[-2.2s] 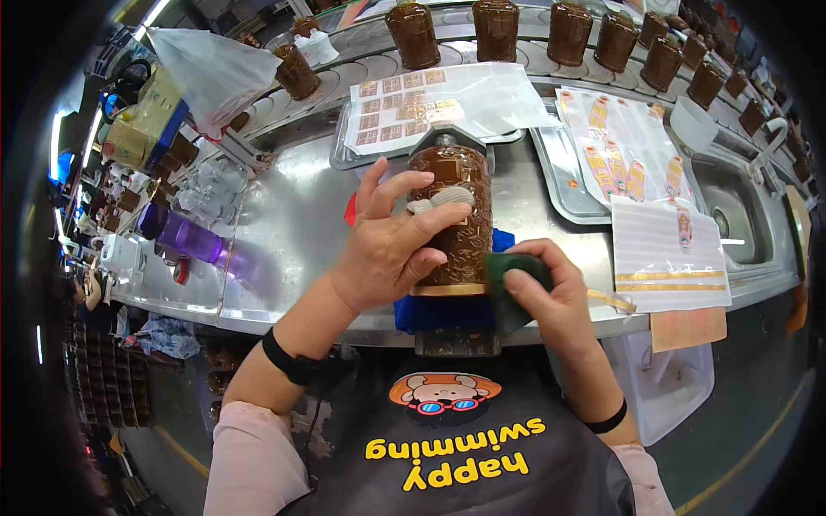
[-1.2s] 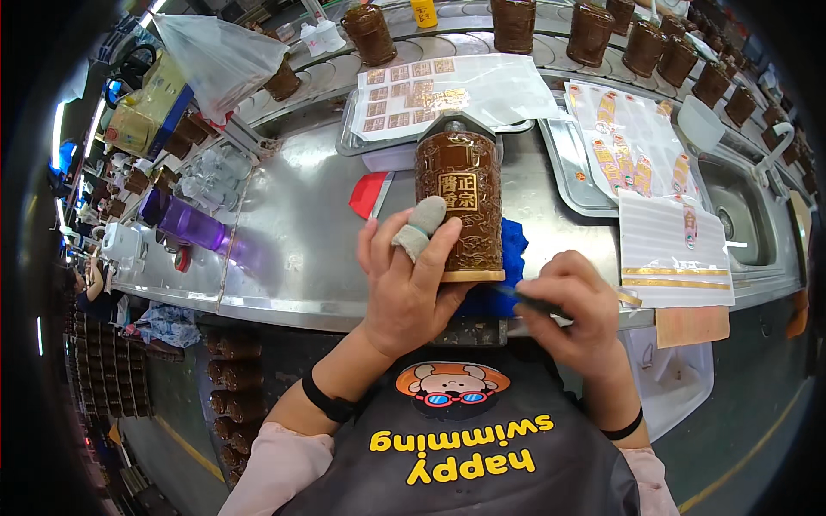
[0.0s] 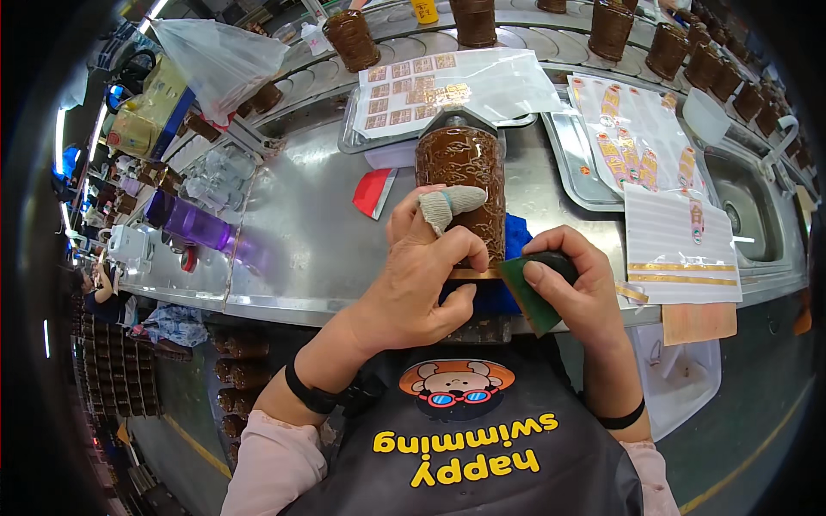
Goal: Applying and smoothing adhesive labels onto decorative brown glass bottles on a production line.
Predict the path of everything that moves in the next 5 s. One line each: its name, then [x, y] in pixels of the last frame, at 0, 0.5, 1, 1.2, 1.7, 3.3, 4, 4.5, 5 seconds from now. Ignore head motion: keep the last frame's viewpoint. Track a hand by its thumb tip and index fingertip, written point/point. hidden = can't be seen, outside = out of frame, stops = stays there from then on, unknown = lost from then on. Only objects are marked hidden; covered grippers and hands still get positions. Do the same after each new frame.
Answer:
left hand: [462, 286]/[475, 263] [462, 283]/[475, 264] [465, 284]/[475, 263] [467, 284]/[477, 263] [458, 287]/[454, 254] [466, 283]/[471, 258] [462, 283]/[468, 259] [459, 283]/[466, 261] [463, 285]/[462, 269]

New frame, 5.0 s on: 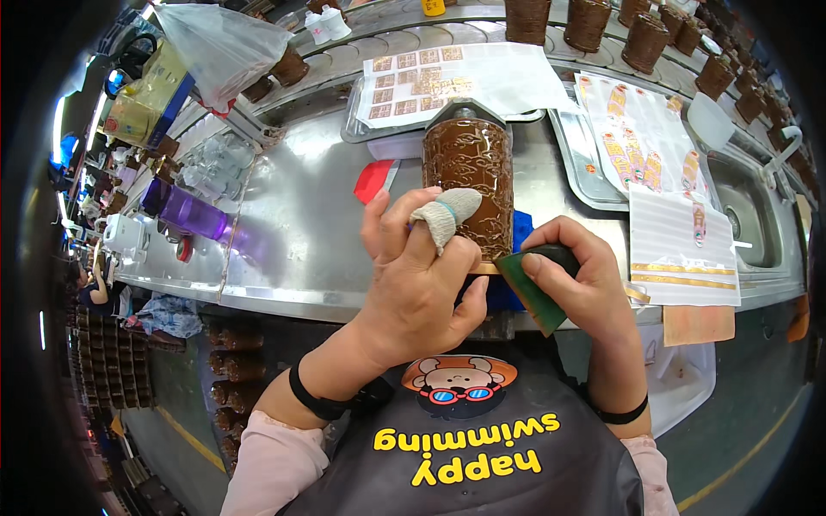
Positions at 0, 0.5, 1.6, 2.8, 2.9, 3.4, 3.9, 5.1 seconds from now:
green rubber squeegee: [534, 286] [533, 291] [563, 270] [532, 299] [540, 296] [535, 264] [535, 286] [542, 279]
gold label strip: [483, 268] [490, 268] [482, 266] [479, 277] [478, 303] [474, 276] [467, 281] [495, 269]
left hand: [468, 280]/[468, 264] [473, 271]/[464, 262] [459, 268]/[432, 202] [483, 287]/[466, 273] [473, 288]/[465, 275] [463, 283]/[460, 279] [462, 284]/[457, 280] [450, 304]/[461, 289]
right hand: [529, 263]/[529, 252] [527, 269]/[527, 258] [565, 260]/[551, 238] [496, 325]/[487, 312] [513, 325]/[510, 306] [500, 270]/[516, 258] [520, 290]/[500, 259] [525, 279]/[522, 268]

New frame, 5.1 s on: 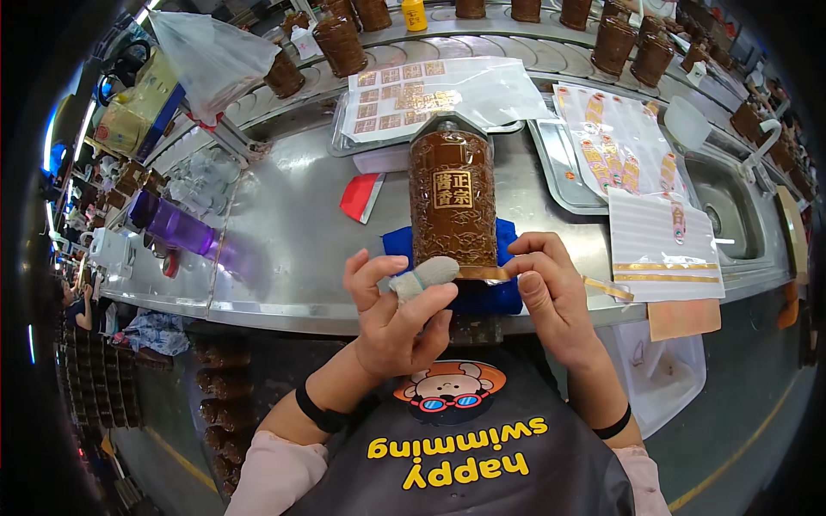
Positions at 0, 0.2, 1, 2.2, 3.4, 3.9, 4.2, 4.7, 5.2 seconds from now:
green rubber squeegee: [527, 281] [528, 280] [545, 269] [539, 268] [526, 275] [524, 278] [526, 279] [531, 293] [535, 286]
gold label strip: [481, 273] [481, 271] [477, 273] [458, 271] [461, 272] [482, 273] [486, 273] [468, 272] [487, 271]
left hand: [439, 310]/[450, 294] [437, 306]/[456, 302] [426, 302]/[438, 302] [448, 279]/[421, 237] [452, 283]/[439, 240] [454, 289]/[467, 264] [458, 289]/[477, 269] [448, 290]/[446, 255] [468, 289]/[478, 263]
right hand: [511, 281]/[507, 272] [490, 294]/[498, 265] [512, 273]/[519, 274] [506, 267]/[515, 272] [491, 285]/[509, 267] [488, 287]/[508, 269] [496, 284]/[505, 259] [530, 269]/[528, 261] [536, 269]/[523, 251]

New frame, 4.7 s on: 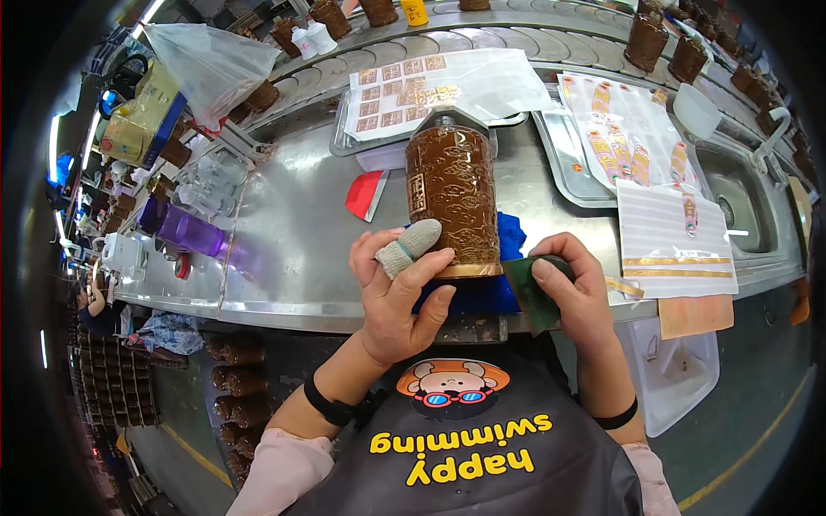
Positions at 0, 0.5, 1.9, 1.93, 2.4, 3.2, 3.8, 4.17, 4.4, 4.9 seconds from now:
green rubber squeegee: [536, 290] [539, 284] [539, 274] [537, 274] [516, 279] [515, 279] [514, 279] [528, 297] [515, 302] [515, 307]
gold label strip: [470, 271] [489, 269] [485, 270] [485, 270] [480, 272] [483, 273] [485, 272] [479, 272] [475, 273] [488, 269]
left hand: [450, 289]/[446, 254] [471, 288]/[479, 262] [471, 286]/[487, 268] [468, 280]/[479, 256] [445, 294]/[456, 280] [454, 296]/[466, 278] [459, 293]/[466, 273] [456, 295]/[460, 267] [461, 298]/[465, 268] [470, 306]/[475, 270]
right hand: [534, 266]/[533, 258] [539, 267]/[526, 248] [507, 279]/[517, 251] [504, 282]/[514, 248] [497, 282]/[500, 238] unknown

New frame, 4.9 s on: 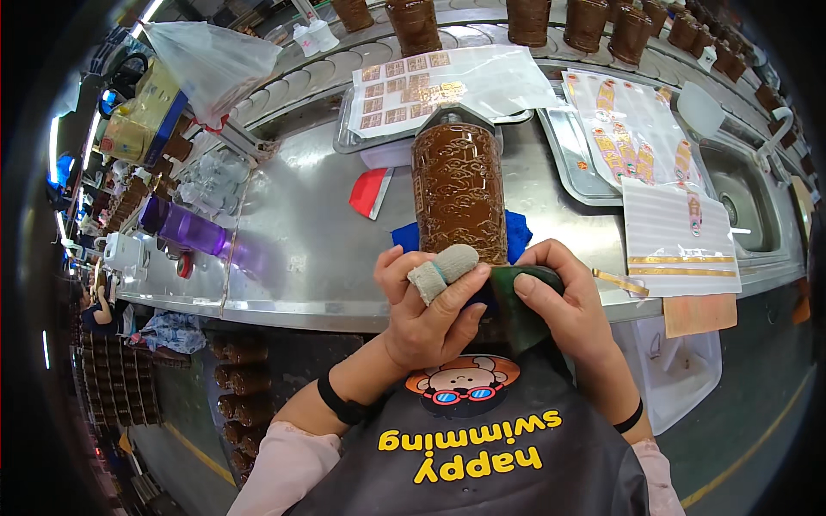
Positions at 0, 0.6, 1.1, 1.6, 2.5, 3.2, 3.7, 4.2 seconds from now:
green rubber squeegee: [523, 306] [519, 305] [524, 302] [525, 303] [530, 301] [532, 282] [508, 282] [538, 278]
gold label strip: [496, 267] [484, 269] hidden hidden hidden [489, 267] [468, 268] [497, 271]
left hand: [477, 305]/[483, 268] [467, 303]/[472, 267] [466, 304]/[476, 271] [470, 295]/[489, 288] [477, 303]/[498, 300] [444, 295]/[461, 298] [426, 294]/[443, 297] [461, 300]/[482, 306]
right hand: [518, 280]/[518, 272] [514, 280]/[514, 273] [521, 279]/[522, 273] [521, 279]/[523, 273] [529, 280]/[529, 272] [524, 258]/[528, 252] [513, 257]/[517, 251] [540, 254]/[541, 249]

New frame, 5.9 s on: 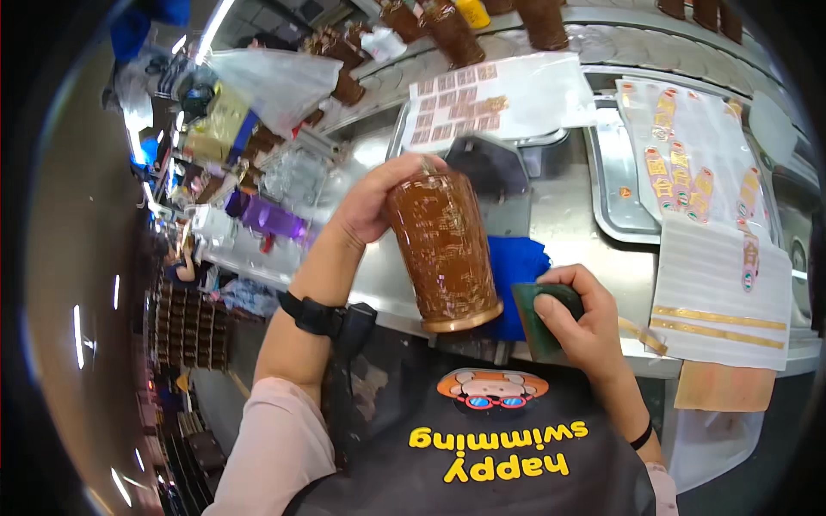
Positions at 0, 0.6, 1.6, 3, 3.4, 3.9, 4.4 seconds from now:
embossed brown glass bottle: [441, 245] [432, 261] [445, 243] [450, 236] [449, 228] [433, 244] [436, 252]
green rubber squeegee: [543, 317] [546, 295] [510, 332] [556, 323] [562, 301] [544, 313] [561, 309]
gold label strip: [465, 321] [490, 309] [514, 282] [523, 255] [522, 236] [513, 270] [502, 282]
left hand: [413, 158]/[440, 167] [361, 199]/[381, 197] [368, 194]/[385, 199] [372, 210]/[386, 219] [369, 206]/[378, 230] [339, 210]/[358, 217] [357, 201]/[374, 210]
right hand: [539, 300]/[544, 284] [538, 274]/[541, 266] [516, 348]/[495, 341] [549, 307]/[555, 301] [562, 279]/[564, 275] [551, 285]/[547, 276] [570, 282]/[558, 281]

